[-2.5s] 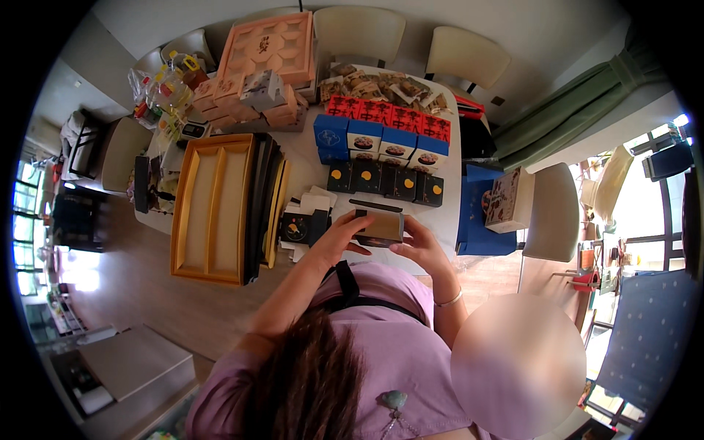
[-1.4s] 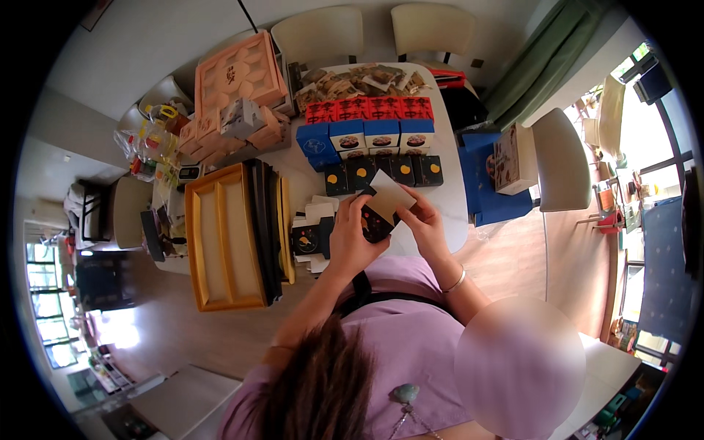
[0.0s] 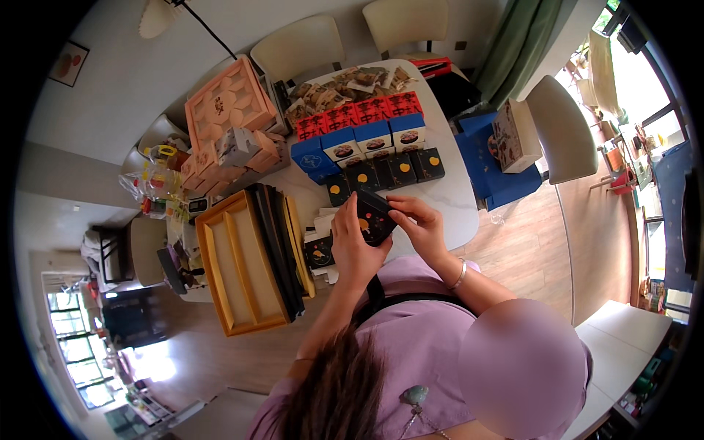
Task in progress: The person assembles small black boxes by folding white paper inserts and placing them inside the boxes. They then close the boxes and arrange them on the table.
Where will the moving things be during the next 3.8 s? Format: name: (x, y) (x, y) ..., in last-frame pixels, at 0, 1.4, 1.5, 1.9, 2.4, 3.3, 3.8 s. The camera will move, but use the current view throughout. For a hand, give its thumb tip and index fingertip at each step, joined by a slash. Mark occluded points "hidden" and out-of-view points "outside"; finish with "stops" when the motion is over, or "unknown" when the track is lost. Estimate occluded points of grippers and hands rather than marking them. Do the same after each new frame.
small black box with yellow moon print: (374, 218) (380, 221) (377, 223) (381, 209) (428, 164) stops
small black box with yellow moon print: (320, 252) (320, 252) (320, 252) (320, 252) (320, 252) (330, 248) (339, 247)
left hand: (386, 235)/(355, 193) (398, 237)/(374, 203) (395, 234)/(371, 203) (358, 206)/(386, 199) (395, 205)/(399, 201) (344, 247)/(315, 246) (323, 247)/(325, 244)
right hand: (394, 214)/(391, 206) (386, 225)/(385, 207) (383, 233)/(383, 204) (395, 238)/(394, 186) (441, 179)/(435, 146) (362, 250)/(362, 238) (360, 235)/(360, 231)

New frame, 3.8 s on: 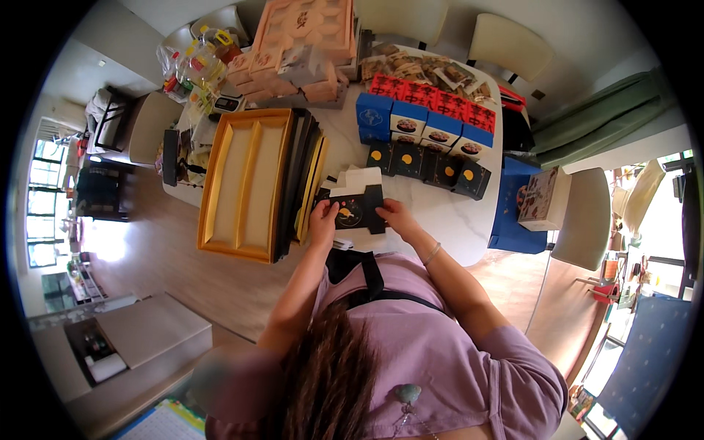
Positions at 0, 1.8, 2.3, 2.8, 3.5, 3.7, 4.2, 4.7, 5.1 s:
small black box with yellow moon print: (356, 211) (447, 224) (439, 228) (446, 219) (462, 212) (468, 215) (463, 215) (452, 208) (441, 216)
left hand: (334, 203)/(336, 201) (431, 244)/(414, 179) (419, 248)/(420, 199) (426, 239)/(433, 179) (424, 227)/(428, 172) (424, 228)/(428, 174) (424, 228)/(432, 177) (424, 223)/(429, 178) (414, 236)/(439, 210)
right hand: (375, 209)/(375, 206) (458, 199)/(444, 202) (436, 209)/(428, 202) (448, 209)/(442, 192) (448, 203)/(448, 194) (447, 202)/(449, 200) (442, 203)/(445, 206) (429, 217)/(441, 196) (429, 222)/(439, 215)

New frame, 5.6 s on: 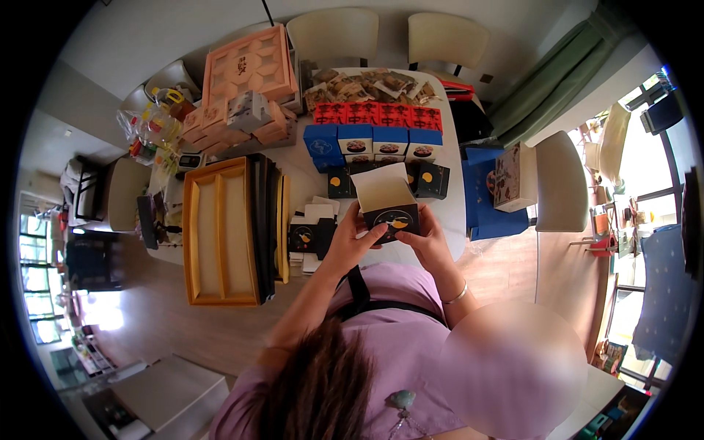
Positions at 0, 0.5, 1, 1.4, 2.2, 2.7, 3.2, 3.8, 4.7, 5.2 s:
small black box with yellow moon print: (389, 216) (387, 222) (390, 229) (391, 228) (388, 225) (384, 222) (385, 221) (391, 226) (387, 212) (399, 180)
left hand: (386, 228)/(373, 200) (360, 209)/(379, 209) (371, 217)/(380, 217) (398, 247)/(378, 195) (395, 248)/(377, 205) (392, 243)/(371, 193) (388, 242)/(371, 192) (395, 245)/(384, 199) (378, 222)/(368, 214) (383, 190)/(378, 191)
right hand: (400, 231)/(407, 207) (396, 241)/(402, 217) (409, 217)/(399, 214) (415, 208)/(405, 209) (423, 204)/(408, 195) (405, 215)/(402, 205) (404, 215)/(405, 211) (390, 222)/(393, 208) (394, 236)/(397, 192) (437, 191)/(448, 174)

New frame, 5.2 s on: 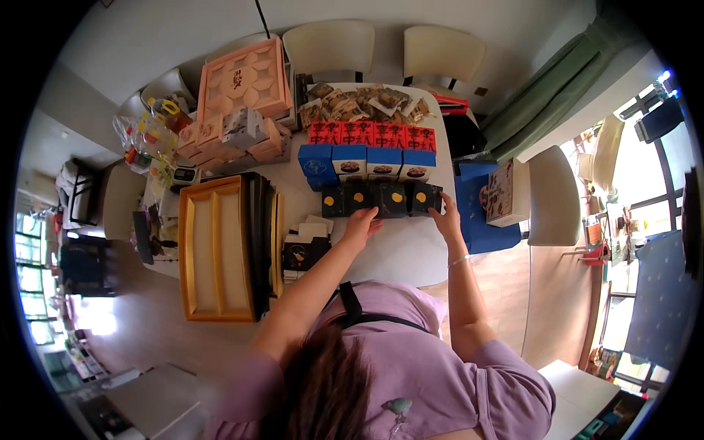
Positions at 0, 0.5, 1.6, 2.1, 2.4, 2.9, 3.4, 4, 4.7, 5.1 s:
small black box with yellow moon print: (304, 255) (311, 254) (324, 266) (345, 253) (365, 276) (386, 205) (372, 213) (437, 187) (490, 209) (440, 246)
left hand: (377, 209)/(372, 210) (319, 256)/(298, 240) (314, 265)/(305, 264) (316, 238)/(317, 232) (341, 245)/(348, 235) (339, 193)/(317, 167) (344, 198)/(363, 190) (412, 193)/(399, 183) (445, 228)/(434, 179) (418, 235)/(409, 190)
right hand: (430, 210)/(442, 193) (425, 224)/(423, 219) (346, 266)/(356, 262) (370, 242)/(370, 252) (402, 262)/(399, 256) (414, 220)/(418, 205) (408, 235)/(432, 189) (446, 212)/(442, 178) (479, 199)/(469, 187) (439, 208)/(430, 203)

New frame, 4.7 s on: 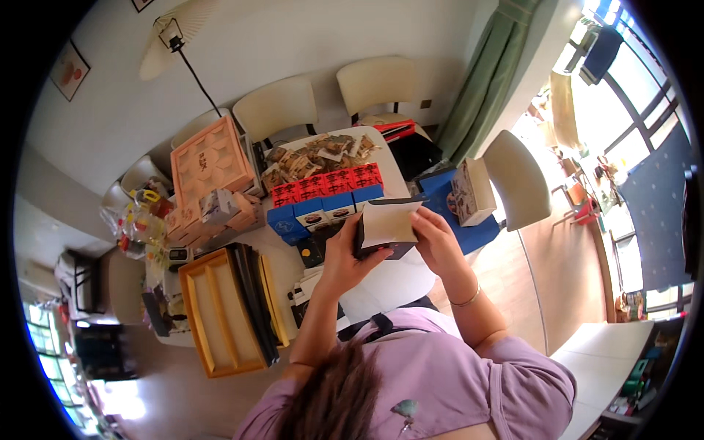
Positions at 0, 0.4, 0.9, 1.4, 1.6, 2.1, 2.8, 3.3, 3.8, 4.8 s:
small black box with yellow moon print: (386, 231) (370, 258) (364, 260) (347, 249) (348, 248) (348, 248) (351, 250) (353, 255) stops
left hand: (388, 250)/(368, 213) (367, 262)/(350, 228) (360, 263)/(346, 237) (370, 266)/(328, 233) (364, 263)/(329, 232) (360, 262)/(334, 232) (360, 266)/(330, 227) (367, 267)/(338, 233) (365, 275)/(350, 237) (332, 248)/(353, 245)
right hand: (410, 217)/(400, 209) (381, 235)/(374, 233) (372, 220)/(368, 229) (360, 220)/(368, 230) (362, 226)/(360, 225) (362, 238)/(354, 227) (364, 240)/(363, 234) (358, 260)/(362, 236) (364, 260)/(366, 238) (368, 268)/(365, 243)

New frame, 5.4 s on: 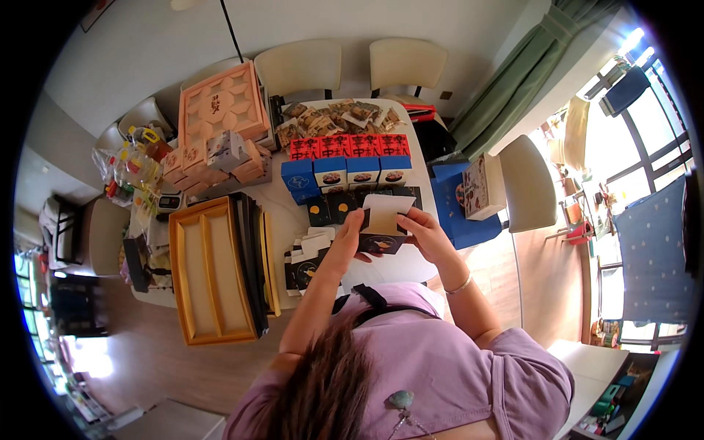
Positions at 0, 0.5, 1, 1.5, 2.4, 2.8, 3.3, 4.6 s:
small black box with yellow moon print: (383, 230) (380, 221) (379, 223) (381, 224) (380, 218) (377, 219) (375, 219) (362, 230)
left hand: (362, 213)/(368, 212) (395, 242)/(364, 191) (385, 245)/(363, 194) (383, 245)/(374, 208) (386, 235)/(365, 194) (385, 238)/(369, 195) (379, 239)/(370, 197) (340, 217)/(367, 215)
right hand: (400, 215)/(390, 211) (406, 204)/(395, 202) (399, 213)/(394, 217) (398, 218)/(396, 205) (402, 215)/(401, 212) (397, 217)/(400, 216) (392, 221)/(395, 221) (369, 261)/(377, 209)

